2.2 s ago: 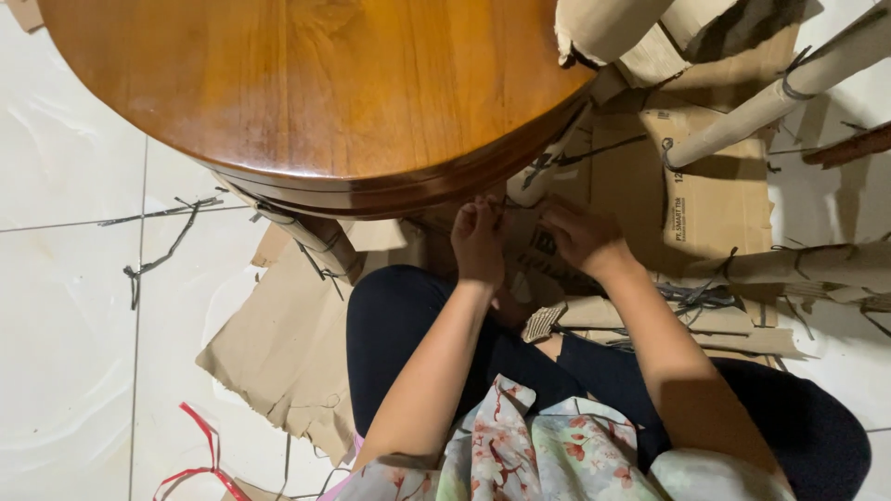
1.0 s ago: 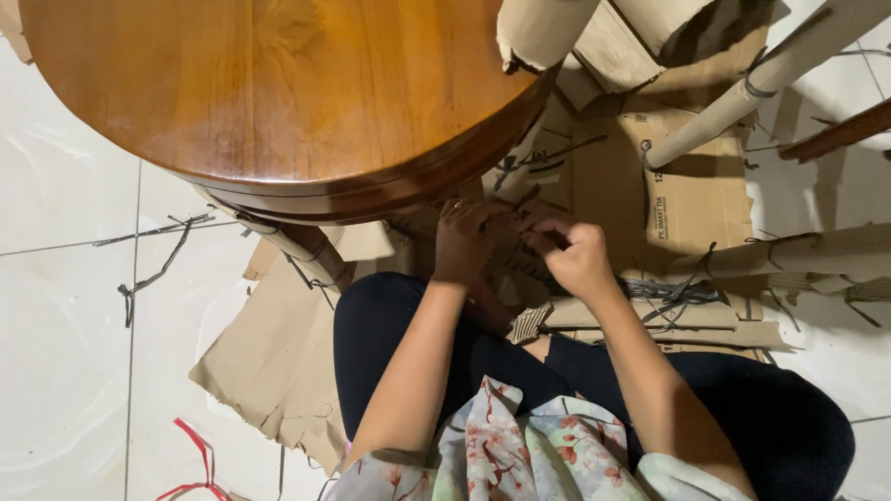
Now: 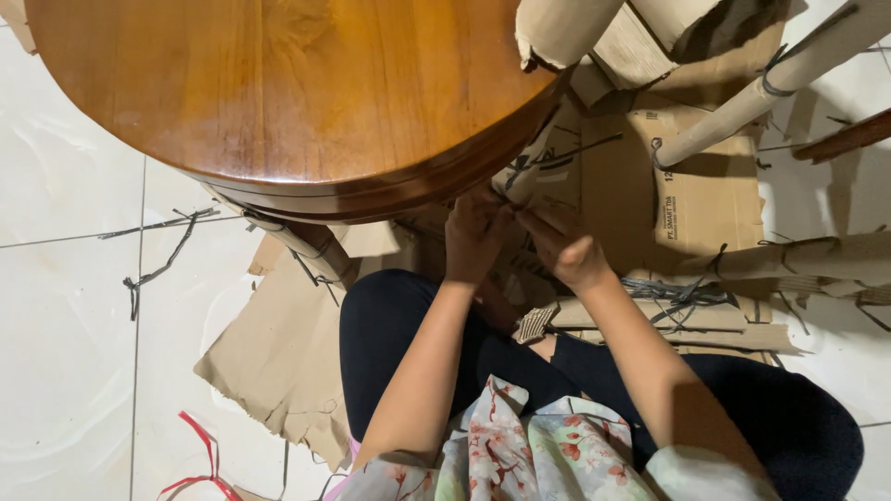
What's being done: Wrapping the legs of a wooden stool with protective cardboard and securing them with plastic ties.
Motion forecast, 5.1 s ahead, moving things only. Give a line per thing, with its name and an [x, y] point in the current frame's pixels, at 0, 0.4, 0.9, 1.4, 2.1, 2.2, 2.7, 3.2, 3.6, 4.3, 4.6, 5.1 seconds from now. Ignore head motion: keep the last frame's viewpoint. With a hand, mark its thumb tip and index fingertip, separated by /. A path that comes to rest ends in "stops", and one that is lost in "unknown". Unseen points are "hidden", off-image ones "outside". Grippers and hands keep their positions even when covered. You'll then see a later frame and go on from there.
long black plastic tie: hidden hidden hidden hidden hidden hidden [594, 262] [589, 228] [566, 227] [581, 196] [577, 197] [611, 229]
left hand: [507, 205]/[491, 204] [506, 222]/[493, 215] [513, 220]/[481, 203] [507, 224]/[481, 204] [493, 223]/[476, 219] [502, 236]/[490, 230] [588, 378]/[590, 371] [604, 434]/[597, 434] [562, 431]/[562, 436] [488, 242]/[491, 242] [493, 250]/[490, 244] [596, 272]/[587, 270]
right hand: [563, 237]/[509, 205] [530, 221]/[512, 218] [526, 217]/[522, 210] [527, 218]/[516, 215] [565, 217]/[562, 214] [587, 238]/[590, 235] [609, 280]/[612, 281] [603, 254]/[594, 245] [581, 243]/[581, 232] [581, 202]/[596, 204] [575, 205]/[575, 210] [612, 224]/[614, 229]

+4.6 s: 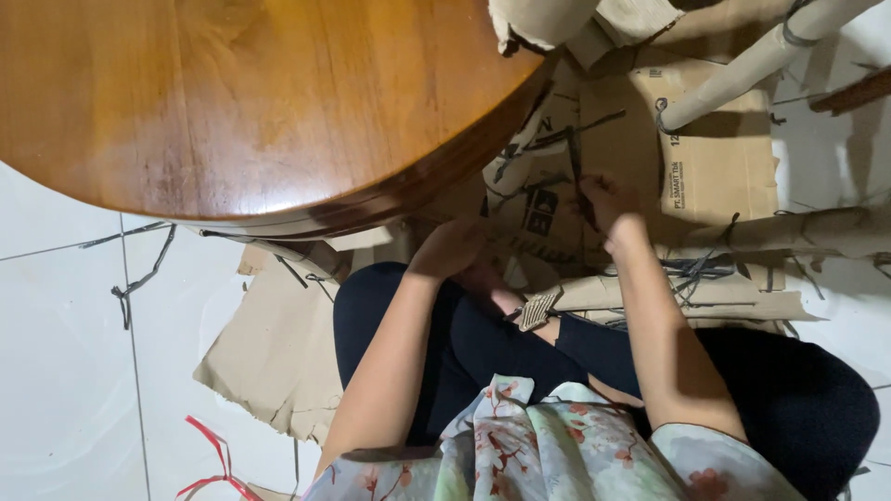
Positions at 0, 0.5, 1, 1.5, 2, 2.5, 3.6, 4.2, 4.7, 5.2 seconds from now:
long black plastic tie: [578, 170] [615, 207] [608, 215] [572, 250] [565, 248] [629, 191] [547, 185] [528, 244] [532, 249] [522, 257]
left hand: [490, 233]/[487, 226] [601, 257]/[591, 252] [580, 254]/[581, 246] [541, 246]/[543, 240] [521, 246]/[524, 243] [453, 228]/[453, 234] [478, 219]/[471, 213] [497, 247]/[499, 248] [521, 217]/[516, 224] [495, 248]/[513, 232]
right hand: [575, 178]/[576, 184] [617, 201]/[619, 207] [655, 226]/[697, 206] [590, 255]/[594, 245] [592, 251]/[594, 247] [678, 219]/[678, 208] [538, 187]/[540, 188] [550, 252]/[551, 249] [550, 256]/[544, 253] [543, 274]/[547, 279]

